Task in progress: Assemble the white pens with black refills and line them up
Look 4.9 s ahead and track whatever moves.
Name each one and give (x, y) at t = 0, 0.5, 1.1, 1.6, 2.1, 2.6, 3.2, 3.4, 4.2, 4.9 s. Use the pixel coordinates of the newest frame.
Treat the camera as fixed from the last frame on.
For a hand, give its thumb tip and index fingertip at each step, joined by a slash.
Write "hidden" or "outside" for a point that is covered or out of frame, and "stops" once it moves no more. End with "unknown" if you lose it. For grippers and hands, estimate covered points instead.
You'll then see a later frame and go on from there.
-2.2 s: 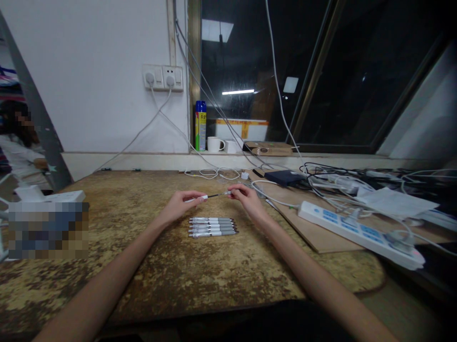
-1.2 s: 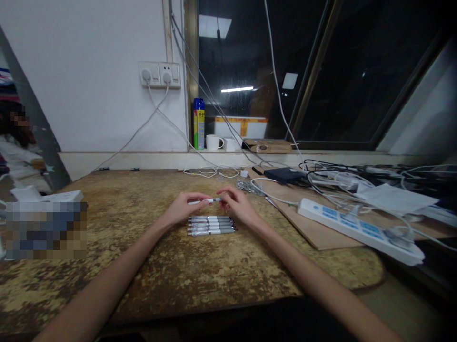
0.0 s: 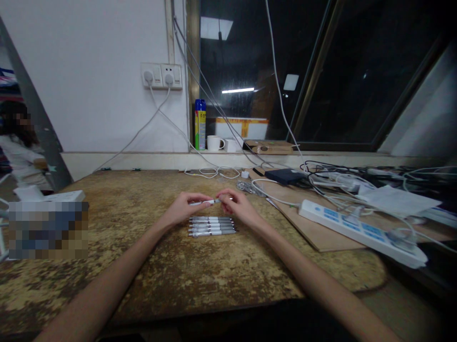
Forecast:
white pen: (207, 202) (208, 202) (207, 204) (207, 203) (207, 202) (203, 196) (203, 193) (203, 194) (217, 201) (238, 194)
left hand: (210, 205)/(214, 202) (211, 205)/(214, 203) (212, 206)/(215, 204) (211, 205)/(214, 202) (212, 205)/(214, 202) (207, 197)/(204, 195) (206, 194)/(203, 189) (205, 192)/(205, 180) (216, 198)/(221, 200) (200, 190)/(204, 195)
right hand: (219, 197)/(217, 199) (219, 201)/(216, 198) (219, 198)/(214, 200) (220, 197)/(215, 198) (219, 197)/(214, 200) (230, 189)/(226, 189) (215, 203)/(214, 194) (214, 210)/(210, 200) (226, 185)/(221, 187) (253, 172)/(248, 178)

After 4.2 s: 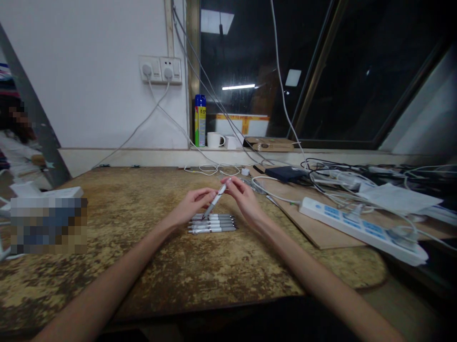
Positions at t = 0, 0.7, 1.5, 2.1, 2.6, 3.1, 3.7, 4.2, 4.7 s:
white pen: (217, 198) (238, 191) (240, 189) (240, 190) (239, 190) (219, 195) (210, 206) (209, 212) (210, 212)
left hand: (217, 194)/(221, 197) (200, 187)/(204, 192) (198, 189)/(202, 193) (199, 189)/(203, 195) (201, 189)/(205, 194) (214, 196)/(217, 189) (200, 207)/(201, 208) (200, 211)/(199, 214) (199, 208)/(198, 211)
right hand: (226, 182)/(222, 184) (254, 169)/(248, 174) (256, 166)/(248, 171) (255, 169)/(249, 170) (251, 170)/(248, 175) (218, 196)/(220, 193) (220, 208)/(217, 208) (218, 211)/(214, 214) (221, 202)/(219, 208)

